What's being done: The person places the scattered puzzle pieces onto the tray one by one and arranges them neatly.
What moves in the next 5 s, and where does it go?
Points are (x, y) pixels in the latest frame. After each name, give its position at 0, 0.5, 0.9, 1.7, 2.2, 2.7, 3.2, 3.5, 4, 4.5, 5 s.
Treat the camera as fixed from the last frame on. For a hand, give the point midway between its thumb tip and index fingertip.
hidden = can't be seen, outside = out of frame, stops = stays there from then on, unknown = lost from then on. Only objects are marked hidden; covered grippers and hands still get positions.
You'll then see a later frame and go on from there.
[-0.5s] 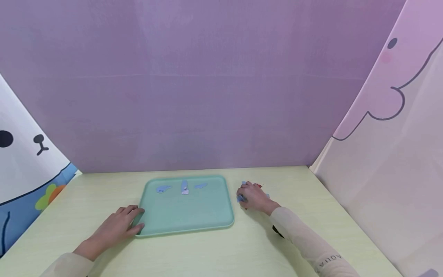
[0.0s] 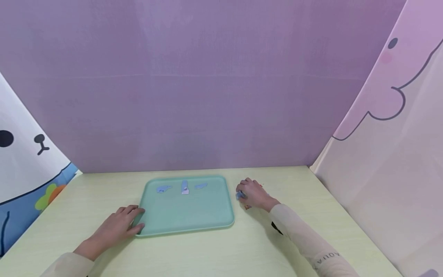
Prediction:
small blue puzzle piece with dark mark: (240, 195) (232, 191) (226, 189) (217, 186) stops
right hand: (236, 196) (229, 193) (222, 190) (214, 187) (212, 186) (211, 186) (212, 187) (214, 187) (224, 185) (236, 184) (244, 186)

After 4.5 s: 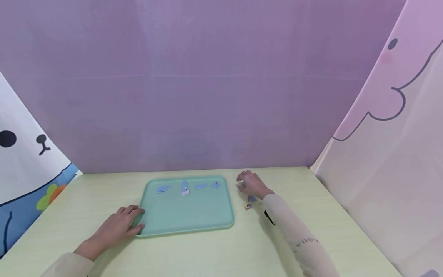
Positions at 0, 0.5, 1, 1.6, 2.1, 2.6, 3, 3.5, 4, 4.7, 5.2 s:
plain blue triangular puzzle piece: (245, 185) (246, 185) (247, 185) (246, 184) (247, 185) (246, 184) (246, 184) (245, 184) (240, 184) (226, 188) (210, 195)
right hand: (236, 185) (244, 186) (244, 187) (243, 187) (243, 187) (241, 187) (241, 187) (240, 186) (236, 185) (220, 190) (206, 197)

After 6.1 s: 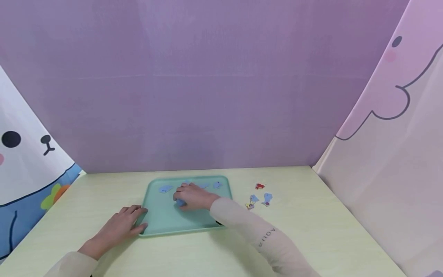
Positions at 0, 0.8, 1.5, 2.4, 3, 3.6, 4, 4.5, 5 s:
plain blue triangular puzzle piece: (180, 202) (163, 202) (157, 202) stops
right hand: (175, 206) (158, 205) (152, 206) (155, 204) (165, 205) (187, 208) (204, 207) (223, 207) (242, 206)

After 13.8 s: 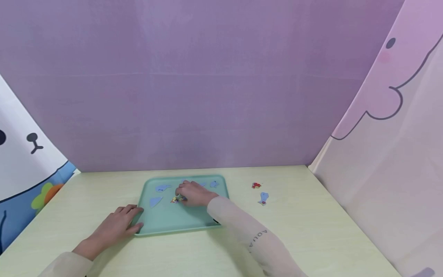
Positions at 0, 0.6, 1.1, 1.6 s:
right hand: (177, 200) (189, 201) (203, 203) unknown

